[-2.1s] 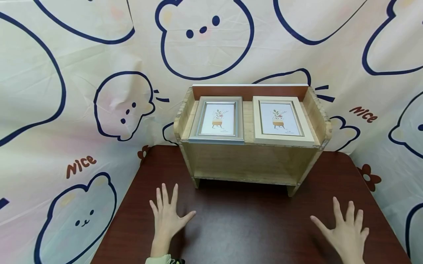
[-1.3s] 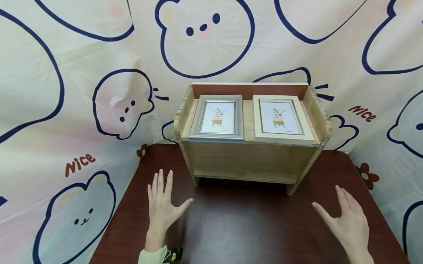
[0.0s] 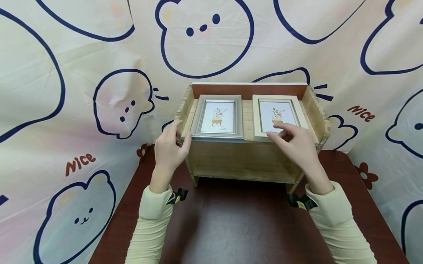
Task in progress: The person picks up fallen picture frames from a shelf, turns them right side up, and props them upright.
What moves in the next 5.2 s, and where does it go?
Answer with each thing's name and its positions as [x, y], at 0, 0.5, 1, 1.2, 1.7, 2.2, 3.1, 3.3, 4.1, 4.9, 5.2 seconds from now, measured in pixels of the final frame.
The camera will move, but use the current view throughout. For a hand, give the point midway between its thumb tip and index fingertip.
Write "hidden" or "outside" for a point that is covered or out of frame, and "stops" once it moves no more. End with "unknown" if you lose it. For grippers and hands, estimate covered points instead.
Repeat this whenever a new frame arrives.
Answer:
silver-gray picture frame: [218, 117] [218, 117] [218, 117] [218, 118] [219, 117] [219, 117] [220, 111] [220, 110] [221, 102] [221, 97] [221, 93]
left hand: [182, 128] [192, 108] [201, 107] [201, 109] [197, 112] [196, 113] [196, 105] [196, 103] [194, 96] [193, 93] [192, 92]
right hand: [267, 130] [245, 112] [236, 107] [235, 112] [235, 116] [238, 117] [240, 112] [241, 111] [239, 99] [240, 97] [240, 95]

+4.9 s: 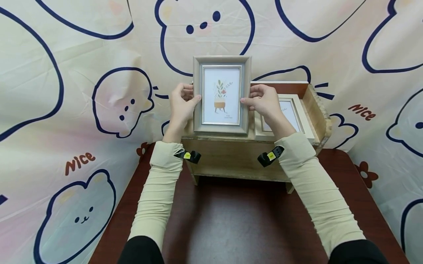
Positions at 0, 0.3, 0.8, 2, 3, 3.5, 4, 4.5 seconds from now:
right hand: [240, 96] [240, 94] [240, 90] [238, 85] [239, 79] [236, 48] [232, 48] [231, 47]

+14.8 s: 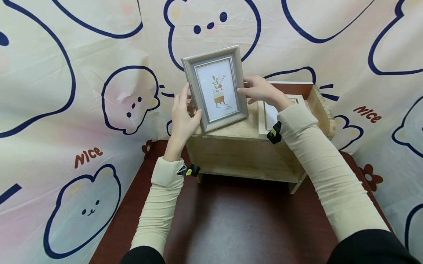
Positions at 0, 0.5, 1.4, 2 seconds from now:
right hand: [232, 84] [237, 89] [238, 95] [237, 97]

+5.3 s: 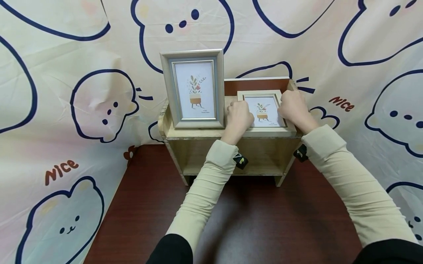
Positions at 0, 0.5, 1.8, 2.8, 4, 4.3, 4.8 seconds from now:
cream picture frame: [264, 112] [264, 111] [267, 98] [269, 95] [272, 88] stops
left hand: [242, 115] [241, 114] [241, 97] stops
right hand: [279, 110] [279, 105] [284, 91] [286, 91] [290, 85] stops

